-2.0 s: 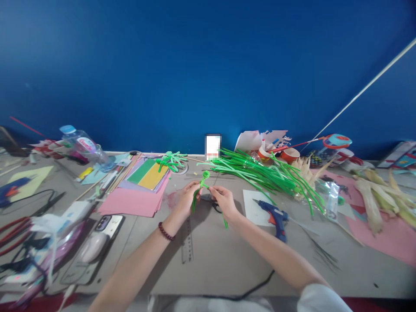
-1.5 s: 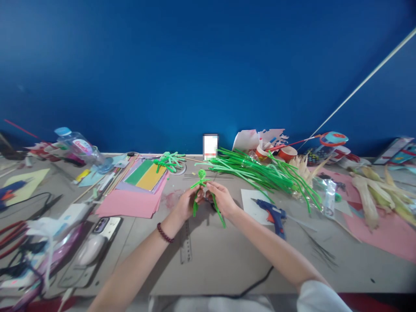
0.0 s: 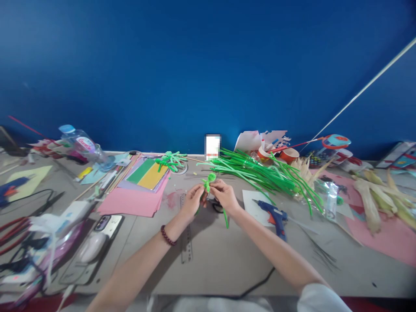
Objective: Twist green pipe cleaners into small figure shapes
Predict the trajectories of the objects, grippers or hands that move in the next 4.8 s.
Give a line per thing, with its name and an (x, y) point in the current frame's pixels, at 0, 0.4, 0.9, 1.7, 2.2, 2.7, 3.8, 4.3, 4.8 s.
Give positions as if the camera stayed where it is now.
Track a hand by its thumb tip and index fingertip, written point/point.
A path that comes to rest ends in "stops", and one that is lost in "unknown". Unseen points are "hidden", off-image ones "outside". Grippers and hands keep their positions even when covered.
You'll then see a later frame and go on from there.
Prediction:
green pipe cleaner stick figure: (207, 186) (206, 187) (208, 186) (205, 185) (197, 180) (205, 186) stops
left hand: (206, 187)/(206, 195) (206, 188)/(205, 197) (209, 189)/(211, 193) (206, 187)/(205, 195) (199, 181)/(198, 188) (205, 187)/(205, 193) (208, 192)/(207, 187) (203, 192)/(205, 194) (206, 186)/(206, 195)

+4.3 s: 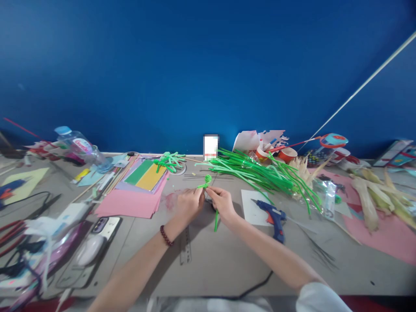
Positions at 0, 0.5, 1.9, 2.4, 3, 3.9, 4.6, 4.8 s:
left hand: (201, 193)/(203, 195) (204, 187)/(204, 195) (205, 189)/(200, 185) (204, 192)/(204, 187) (204, 189)/(202, 188) (205, 194)/(202, 193) (204, 197)/(205, 196) (206, 192)/(207, 190)

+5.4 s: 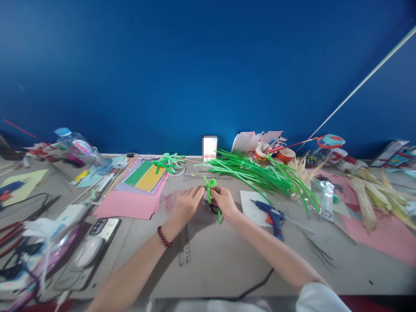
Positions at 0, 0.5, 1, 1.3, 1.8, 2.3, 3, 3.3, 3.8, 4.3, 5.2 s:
left hand: (203, 197)/(204, 190) (204, 192)/(204, 192) (206, 189)/(203, 196) (206, 194)/(205, 201) (206, 190)/(206, 194) (204, 195)/(205, 189) (206, 191)/(204, 191) (206, 191)/(204, 191) (204, 194)/(201, 194) (204, 199)/(205, 201) (207, 191)/(206, 194)
right hand: (207, 189)/(206, 191) (207, 190)/(206, 189) (207, 190)/(205, 193) (207, 195)/(208, 199) (208, 189)/(207, 193) (207, 189)/(208, 189) (209, 192)/(204, 190) (208, 191)/(204, 198) (207, 191)/(203, 192) (208, 196)/(202, 200) (208, 189)/(205, 190)

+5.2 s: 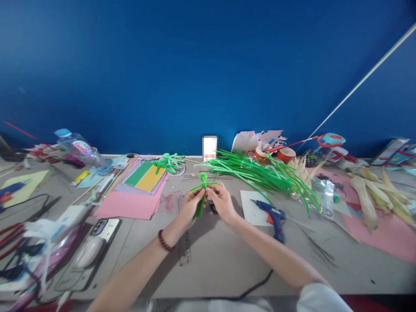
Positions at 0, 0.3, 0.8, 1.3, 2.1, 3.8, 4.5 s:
left hand: (207, 190)/(206, 194) (204, 192)/(203, 200) (204, 195)/(202, 205) (208, 196)/(207, 190) (205, 192)/(203, 199) (206, 192)/(204, 191) (209, 193)/(204, 188)
right hand: (208, 189)/(205, 190) (206, 190)/(204, 194) (205, 192)/(203, 199) (207, 188)/(212, 191) (204, 191)/(204, 194) (206, 189)/(205, 189) (206, 189)/(209, 191)

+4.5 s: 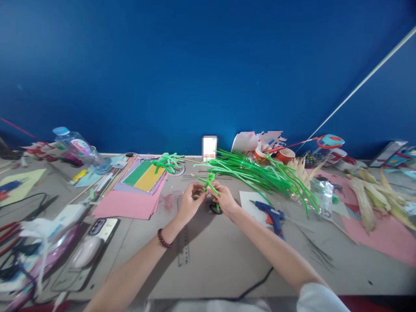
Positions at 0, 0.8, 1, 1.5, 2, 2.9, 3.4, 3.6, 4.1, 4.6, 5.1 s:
green pipe cleaner stick figure: (209, 186) (205, 186) (204, 187) (203, 188) (201, 190) (201, 190) (202, 191) (201, 191) (202, 189) (202, 190) (207, 187)
left hand: (208, 193)/(203, 188) (205, 190)/(204, 188) (204, 189)/(203, 188) (206, 190)/(204, 188) (203, 190)/(202, 191) (203, 188)/(203, 188) (203, 190)/(205, 189) (203, 189)/(206, 188) (204, 190)/(202, 189) (202, 187)/(202, 188) (211, 194)/(210, 192)
right hand: (206, 189)/(208, 191) (204, 191)/(205, 191) (207, 189)/(204, 189) (207, 192)/(203, 193) (204, 191)/(202, 191) (205, 191)/(201, 191) (203, 191)/(201, 196) (203, 191)/(201, 196) (207, 192)/(202, 196) (204, 190)/(201, 196) (209, 185)/(210, 192)

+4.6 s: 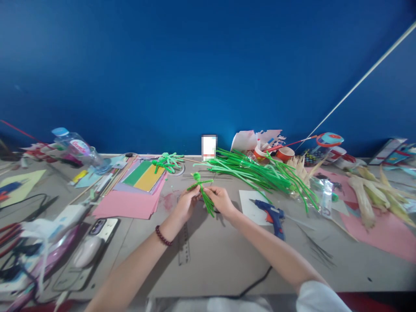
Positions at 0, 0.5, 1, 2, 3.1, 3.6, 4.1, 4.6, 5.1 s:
green pipe cleaner stick figure: (202, 190) (206, 187) (208, 185) (206, 187) (204, 189) (207, 185) (208, 185) (205, 187) (204, 192)
left hand: (202, 187)/(202, 187) (211, 194)/(210, 192) (212, 195)/(212, 205) (209, 192)/(209, 197) (207, 191)/(205, 189) (205, 193)/(209, 193) (202, 188)/(209, 191) (206, 191)/(205, 191) (206, 195)/(205, 200)
right hand: (203, 189)/(201, 195) (208, 184)/(209, 192) (210, 182)/(210, 188) (209, 185)/(209, 194) (207, 188)/(203, 189) (210, 184)/(207, 188) (210, 183)/(208, 187) (207, 188)/(204, 190) (206, 189)/(205, 197)

